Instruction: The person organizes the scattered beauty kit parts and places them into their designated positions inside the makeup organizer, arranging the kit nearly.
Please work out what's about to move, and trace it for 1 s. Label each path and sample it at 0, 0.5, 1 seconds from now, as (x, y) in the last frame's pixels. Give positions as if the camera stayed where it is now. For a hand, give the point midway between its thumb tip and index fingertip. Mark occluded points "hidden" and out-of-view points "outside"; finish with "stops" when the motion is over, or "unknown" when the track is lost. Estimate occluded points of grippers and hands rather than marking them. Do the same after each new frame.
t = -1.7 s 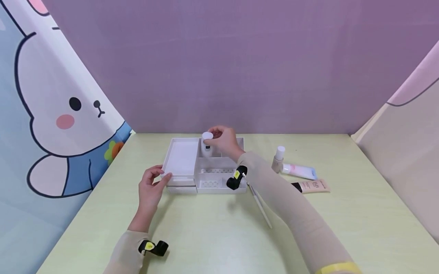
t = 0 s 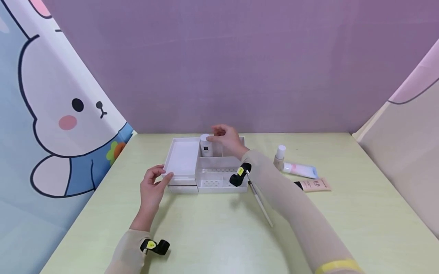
right hand: (207, 133) (227, 128) (249, 129)

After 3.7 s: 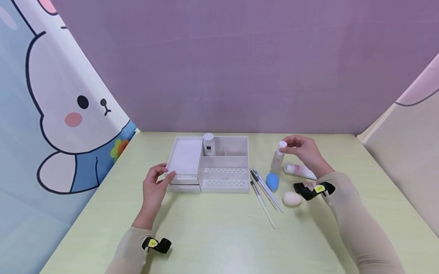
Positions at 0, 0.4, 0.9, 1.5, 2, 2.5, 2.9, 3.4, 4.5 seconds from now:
small beige bottle with white cap: (279, 156) (274, 151) (265, 146) (248, 140) (233, 137) (222, 141) (221, 146) stops
right hand: (280, 146) (276, 140) (266, 134) (247, 128) (232, 126) (221, 130) (218, 139) (217, 146) (223, 139)

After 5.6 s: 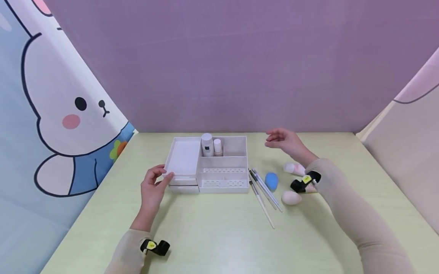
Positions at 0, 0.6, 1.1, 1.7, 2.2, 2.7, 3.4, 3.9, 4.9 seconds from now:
white tube with pink and blue ends: (298, 170) (298, 170) (298, 170) (301, 171) (304, 167) (300, 162) (291, 154) (287, 152) (277, 143)
right hand: (266, 139) (293, 152) (307, 165) (312, 173) (313, 170) (313, 160) (302, 145) (295, 140) (286, 128)

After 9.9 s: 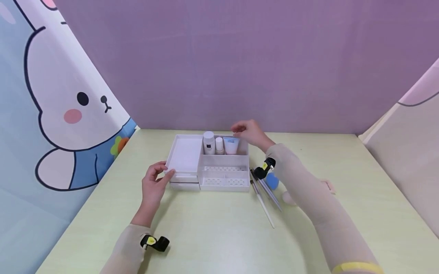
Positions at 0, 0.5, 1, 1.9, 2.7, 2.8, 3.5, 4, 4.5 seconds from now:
beige tube with black cap: (329, 186) (329, 186) (329, 186) (329, 186) (329, 186) (329, 186) (312, 186) stops
right hand: (231, 133) (241, 130) (263, 131) (298, 147) (315, 166) (317, 169) (325, 186) (326, 187) (325, 181)

